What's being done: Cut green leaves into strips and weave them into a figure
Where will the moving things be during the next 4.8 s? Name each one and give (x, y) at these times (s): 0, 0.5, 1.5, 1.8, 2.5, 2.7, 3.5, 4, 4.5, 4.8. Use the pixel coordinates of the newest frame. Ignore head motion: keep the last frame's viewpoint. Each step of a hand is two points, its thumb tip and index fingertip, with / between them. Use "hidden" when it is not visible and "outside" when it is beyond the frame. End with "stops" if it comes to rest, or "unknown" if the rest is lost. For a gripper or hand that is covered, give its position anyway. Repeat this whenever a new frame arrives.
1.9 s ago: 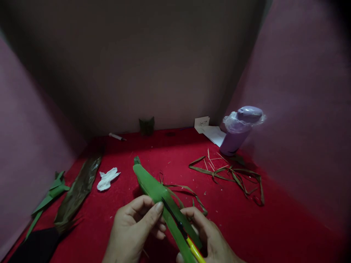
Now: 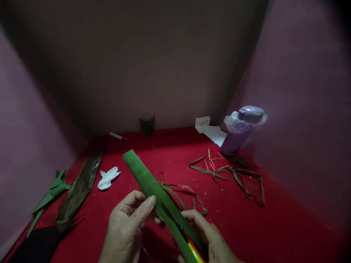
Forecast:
left hand: (158, 197)/(155, 201) (158, 196)/(155, 205) (162, 198)/(158, 208) (161, 199)/(156, 209) (164, 201)/(159, 214) (165, 202)/(159, 215) (169, 207)/(163, 218) (170, 208)/(163, 219) (168, 205)/(164, 204) (165, 201)/(160, 209)
right hand: outside/(176, 223) outside/(176, 224) (178, 259)/(176, 222) outside/(176, 223) outside/(177, 222) (177, 262)/(177, 222) outside/(177, 219) outside/(176, 221) (178, 258)/(178, 221) (178, 262)/(176, 222)

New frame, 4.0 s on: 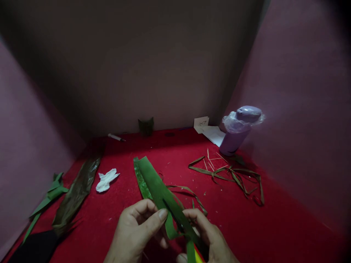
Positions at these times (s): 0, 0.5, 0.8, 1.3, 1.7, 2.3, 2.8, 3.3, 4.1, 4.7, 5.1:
scissors with yellow and red handles: (194, 248) (191, 242) (191, 242) (191, 242) (193, 242) (192, 242) (190, 244) (190, 245) (190, 238) (187, 231) (186, 231)
matte green leaf strip: (163, 202) (164, 202) (162, 201) (161, 200) (165, 201) (167, 202) (165, 203) (162, 207) (162, 206) (163, 207) (166, 211)
left hand: (169, 209)/(163, 221) (167, 207)/(163, 205) (164, 203)/(159, 211) (166, 205)/(162, 215) (170, 209)/(164, 218) (175, 218)/(164, 201) (165, 204)/(164, 202) (161, 203)/(159, 202) (160, 201)/(156, 210) (161, 202)/(159, 211) (164, 204)/(161, 214)
right hand: outside/(176, 222) (178, 260)/(177, 222) outside/(176, 223) outside/(175, 225) outside/(175, 226) outside/(175, 238) (181, 257)/(175, 236) (179, 261)/(175, 238) outside/(172, 221) (176, 259)/(174, 230) (176, 249)/(177, 235)

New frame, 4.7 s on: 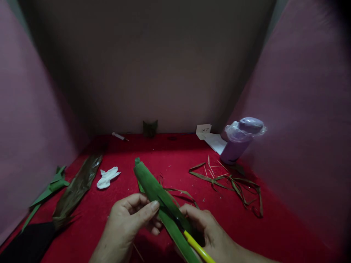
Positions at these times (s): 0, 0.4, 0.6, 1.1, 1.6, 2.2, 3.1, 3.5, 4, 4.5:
matte green leaf strip: (163, 207) (166, 211) (166, 213) (169, 220) (172, 224) (169, 220) (170, 223) (171, 226) (173, 229) (173, 228)
left hand: (162, 201)/(160, 211) (166, 204)/(161, 214) (167, 204)/(161, 214) (170, 208)/(168, 216) (173, 213)/(170, 216) (156, 194)/(157, 189) (162, 198)/(158, 206) (163, 201)/(159, 210) (169, 207)/(163, 215) (169, 208)/(162, 202)
right hand: (174, 260)/(173, 231) (173, 251)/(175, 237) (176, 252)/(174, 237) (173, 253)/(173, 235) (174, 253)/(172, 231) (179, 245)/(173, 231) (173, 255)/(172, 233) (172, 258)/(171, 231) (171, 258)/(170, 210) (172, 256)/(169, 213)

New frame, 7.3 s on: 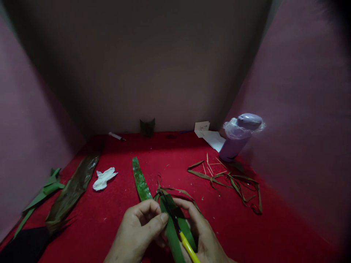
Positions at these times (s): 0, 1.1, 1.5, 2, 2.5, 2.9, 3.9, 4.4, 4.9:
scissors with yellow and red handles: (182, 235) (194, 219) (198, 243) (205, 191) (197, 190) (196, 189) (212, 223) stops
matte green leaf strip: (172, 236) (172, 231) (165, 221) (138, 197) (163, 233) (92, 233) (153, 238) (166, 182) (159, 192)
narrow green leaf strip: hidden (168, 190) (181, 210) (149, 197) (153, 200) (134, 209) (151, 183) (166, 159) (184, 179)
left hand: (172, 213)/(164, 223) (159, 197)/(159, 200) (154, 191)/(152, 197) (104, 175)/(99, 177) (130, 177)/(127, 179) (116, 176)/(116, 172) (131, 180)/(125, 175) (142, 184)/(135, 191) (144, 179)/(133, 177)
right hand: (167, 252)/(170, 203) (180, 223)/(174, 191) (178, 245)/(171, 200) (192, 185)/(193, 172) (197, 187)/(192, 178) (198, 187)/(196, 185) (153, 200)/(150, 193) (164, 163)/(165, 157) (162, 194)/(162, 191)

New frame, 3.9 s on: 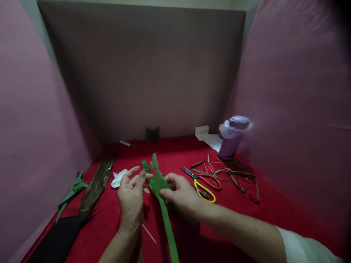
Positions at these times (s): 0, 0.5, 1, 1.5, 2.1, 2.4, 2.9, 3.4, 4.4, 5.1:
scissors with yellow and red handles: (199, 182) (199, 182) (199, 182) (202, 186) (214, 181) (224, 159) (175, 194) (185, 185) (167, 211) (170, 212)
matte green leaf strip: (164, 208) (172, 175) (166, 176) stops
narrow green leaf strip: (160, 178) (171, 159) (185, 176) stops
glossy wide green leaf: (149, 176) (149, 176) (149, 176) (152, 190) (144, 193) (140, 185) (157, 187) (154, 171) (119, 164) (125, 163)
left hand: (144, 171)/(139, 169) (152, 180)/(146, 186) (153, 176)/(144, 176) (151, 177)/(143, 175) (144, 178)/(141, 177) (142, 169)/(141, 167) (163, 180)/(160, 178) (158, 178)/(154, 180) (133, 169)/(127, 171) (136, 170)/(130, 171)
right hand: (162, 190)/(160, 185) (169, 162)/(170, 157) (169, 185)/(169, 182) (212, 190)/(214, 188) (225, 185)/(217, 172) (230, 166)/(222, 154) (165, 195)/(171, 180) (171, 197)/(176, 183) (165, 235)/(171, 225) (165, 236)/(175, 229)

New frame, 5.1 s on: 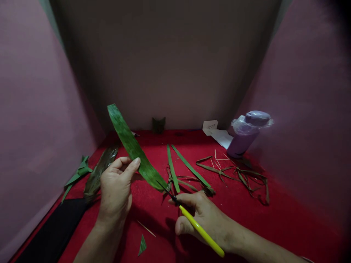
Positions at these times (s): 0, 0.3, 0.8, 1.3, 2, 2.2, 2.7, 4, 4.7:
glossy wide green leaf: (135, 151) (135, 151) (134, 149) (133, 150) (135, 151) (137, 151) (138, 152) (143, 153) (145, 155)
left hand: (142, 159)/(136, 160) (142, 159)/(136, 160) (142, 159)/(135, 160) (141, 158)/(135, 159) (143, 159)/(136, 159) (143, 159)/(138, 159) (146, 159)/(140, 160) (150, 162)/(145, 163) (151, 164)/(146, 166)
right hand: (171, 229)/(180, 223) (171, 230)/(181, 224) (174, 227)/(183, 224) (174, 226)/(171, 208) (172, 236)/(174, 199) (169, 239)/(173, 197) (170, 230)/(172, 193) (170, 226)/(172, 191) (172, 226)/(172, 190)

